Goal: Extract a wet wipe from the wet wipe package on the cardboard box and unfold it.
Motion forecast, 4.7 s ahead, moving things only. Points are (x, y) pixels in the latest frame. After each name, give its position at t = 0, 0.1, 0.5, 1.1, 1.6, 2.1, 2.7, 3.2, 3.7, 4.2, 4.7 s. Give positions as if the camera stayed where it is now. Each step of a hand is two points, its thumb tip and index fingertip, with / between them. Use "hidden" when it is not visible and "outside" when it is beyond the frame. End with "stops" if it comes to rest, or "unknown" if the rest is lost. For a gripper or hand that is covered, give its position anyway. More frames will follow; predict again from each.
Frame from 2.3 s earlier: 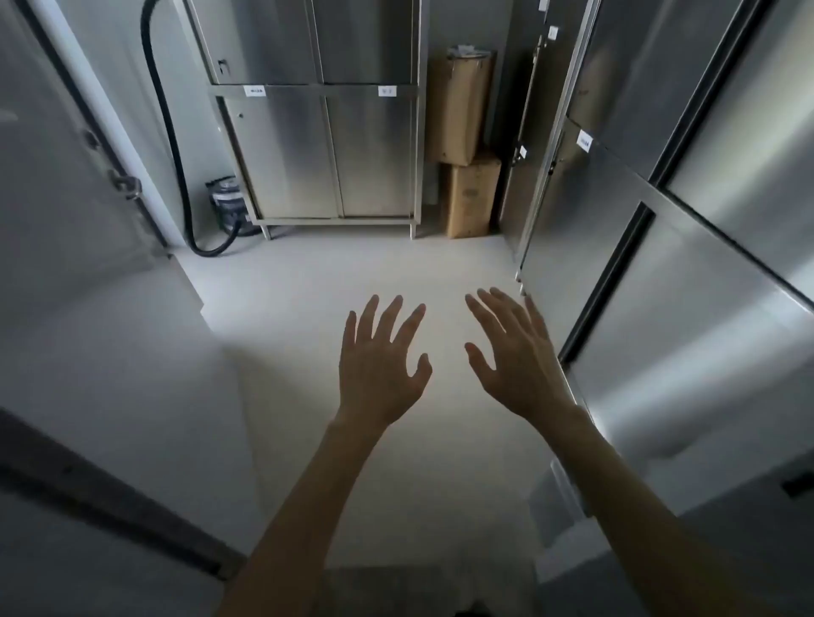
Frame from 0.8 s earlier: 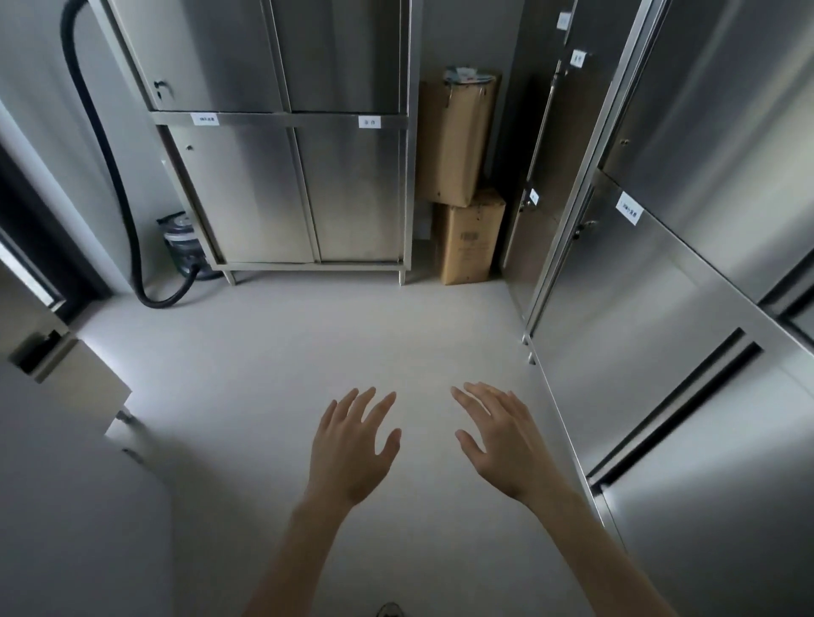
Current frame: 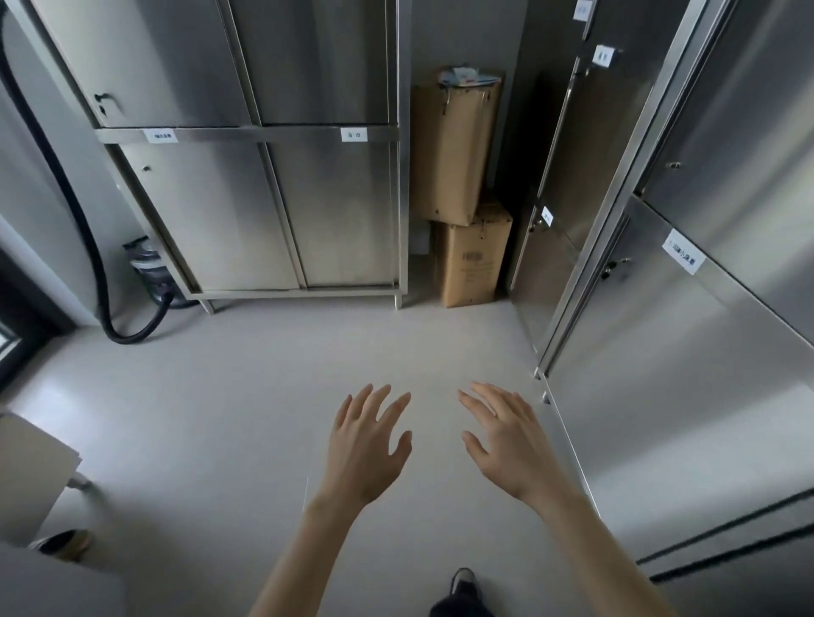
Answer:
left hand: (408, 427)/(406, 388) (425, 383)/(422, 346) (467, 307)/(461, 283) (450, 213)/(448, 196) (442, 180)/(442, 166) (458, 149)/(456, 137) (470, 130)/(470, 119) (464, 96)/(465, 84) (462, 83)/(459, 76) stops
right hand: (465, 431)/(460, 391) (477, 388)/(472, 352) (508, 302)/(500, 276) (483, 215)/(479, 198) (470, 180)/(466, 168) (481, 152)/(476, 142) (489, 131)/(485, 124) (480, 101)/(478, 94) (477, 82)/(476, 74) (473, 80)/(474, 74) (472, 74)/(475, 71)

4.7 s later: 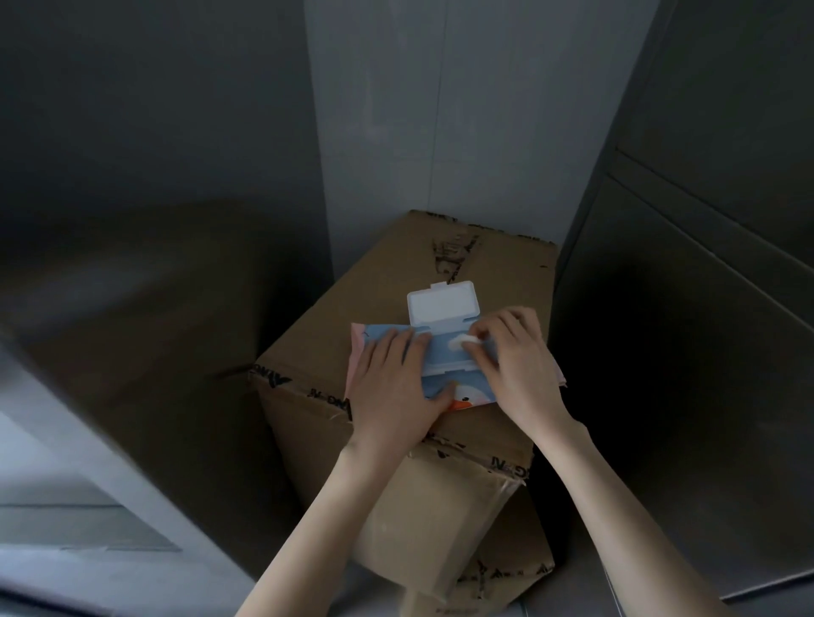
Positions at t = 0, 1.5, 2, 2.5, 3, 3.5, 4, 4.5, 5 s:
white wet wipe: (463, 342) (470, 345) (505, 307) (512, 340) (484, 339) (535, 345) (558, 349) (547, 338) (538, 346)
left hand: (451, 376)/(425, 329) (460, 364)/(434, 327) (459, 364)/(430, 327) (449, 368)/(434, 335) (429, 337)/(421, 313) (444, 332)/(412, 278) (486, 352)/(465, 302) (435, 340)/(422, 285) (434, 335)/(412, 278)
right hand: (468, 344)/(479, 335) (492, 337)/(492, 336) (555, 271)/(552, 270) (540, 311)/(543, 308) (506, 325)/(510, 315) (549, 323)/(559, 310) (568, 321)/(575, 309) (529, 320)/(536, 311) (545, 316)/(550, 303)

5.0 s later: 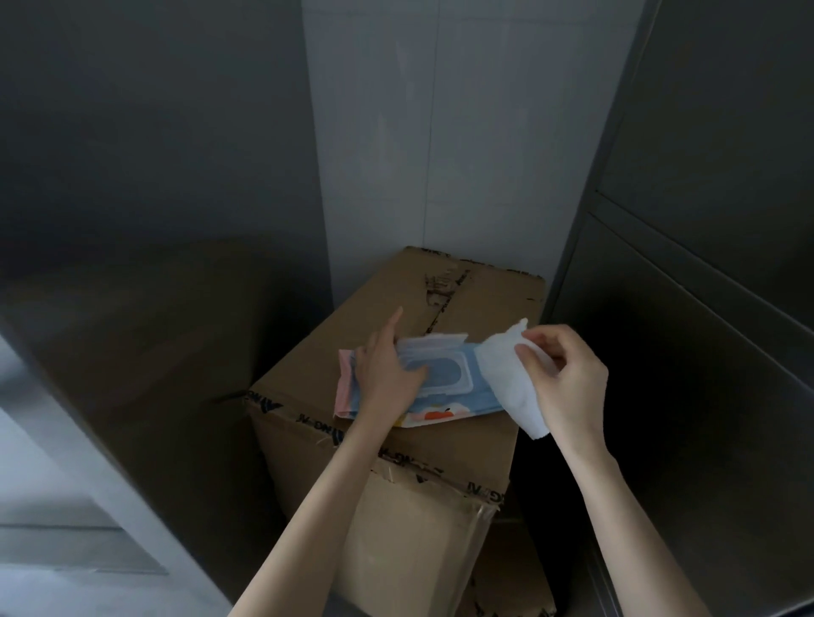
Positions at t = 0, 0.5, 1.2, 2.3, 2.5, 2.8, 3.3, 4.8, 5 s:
white wet wipe: (513, 374) (478, 365) (441, 361) (449, 368) (445, 363) (451, 370) (449, 372) (412, 373) (427, 375)
left hand: (419, 363)/(399, 310) (437, 391)/(433, 379) (401, 351)/(399, 347) (434, 325)/(433, 325) (425, 322)/(423, 320) (440, 329)/(444, 324) (422, 331)/(425, 332) (425, 405)/(429, 395) (413, 358)/(417, 359)
right hand: (519, 345)/(523, 334) (489, 336)/(494, 327) (469, 337)/(468, 335) (442, 331)/(445, 330) (454, 327)/(450, 321) (444, 330)/(447, 327) (471, 335)/(467, 334) (454, 378)/(451, 376) (460, 365)/(455, 359)

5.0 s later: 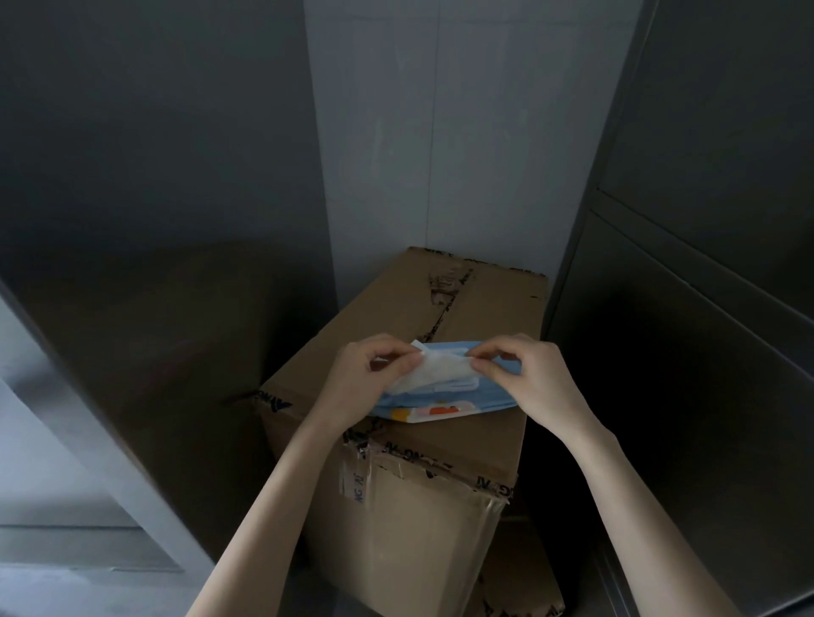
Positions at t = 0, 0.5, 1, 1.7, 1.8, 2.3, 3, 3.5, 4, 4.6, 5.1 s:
white wet wipe: (435, 371) (439, 379) (432, 385) (501, 339) (511, 337) (519, 347) (477, 363) (467, 467) outside outside hidden
white wet wipe: hidden hidden hidden (434, 367) (425, 369) (408, 372) (394, 368) stops
left hand: (421, 356)/(426, 356) (434, 354)/(435, 352) (442, 351)/(445, 354) (378, 315)/(386, 325) (365, 313)/(372, 321) (408, 298)/(408, 299) (449, 373)/(436, 326) (445, 441)/(443, 429) outside outside unknown
right hand: (467, 362)/(463, 356) (447, 364)/(446, 360) (443, 361)/(449, 352) (538, 312)/(543, 313) (558, 307)/(559, 305) (534, 301)/(536, 300) (506, 322)/(506, 327) (533, 399)/(535, 396) outside outside unknown

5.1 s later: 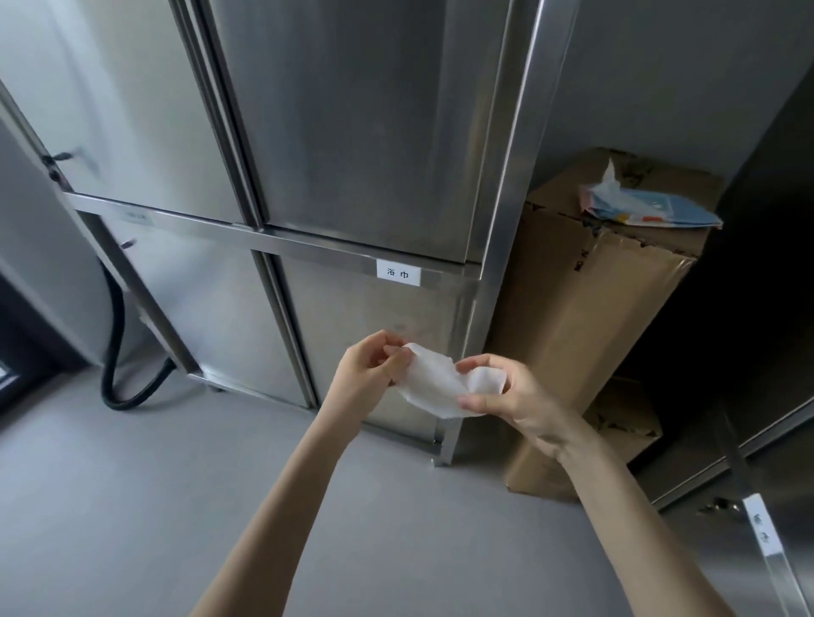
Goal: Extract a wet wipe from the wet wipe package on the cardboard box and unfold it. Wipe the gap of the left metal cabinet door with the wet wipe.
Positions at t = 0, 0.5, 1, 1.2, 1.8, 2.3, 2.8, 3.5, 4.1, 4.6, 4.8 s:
white wet wipe: (445, 384) (358, 389) (264, 402) (252, 377) (248, 236) (212, 164) (170, 70) outside outside outside outside
left hand: (406, 352)/(414, 355) (309, 355)/(309, 359) (273, 356)/(275, 359) (261, 332)/(261, 335) (201, 237)/(202, 225) (183, 179)/(179, 151) (133, 100)/(127, 57) outside outside outside outside
right hand: (449, 410)/(453, 373) (380, 408)/(386, 366) (305, 406)/(307, 370) (245, 386)/(279, 345) (262, 217)/(251, 205) (222, 141)/(215, 135) (184, 45)/(173, 41) outside outside outside outside

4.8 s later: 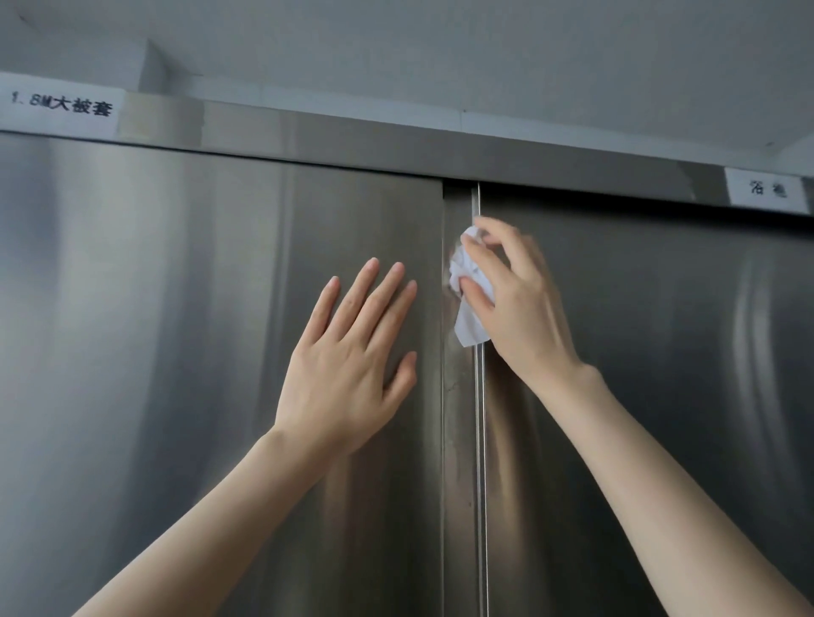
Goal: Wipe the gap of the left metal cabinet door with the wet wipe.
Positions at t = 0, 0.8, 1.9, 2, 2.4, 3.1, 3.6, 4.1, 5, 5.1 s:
white wet wipe: (469, 282) (458, 244) (462, 462) (462, 549) (464, 529) outside outside outside outside outside
left hand: (407, 349)/(401, 282) (406, 347)/(400, 283) (405, 508)/(402, 420) (404, 519)/(401, 429) (406, 575)/(412, 484) outside/(437, 574) outside/(424, 616) outside stops
right hand: (473, 277)/(472, 243) (460, 220)/(450, 192) (462, 440)/(454, 436) (461, 525)/(456, 524) (461, 515)/(458, 508) outside outside outside outside outside

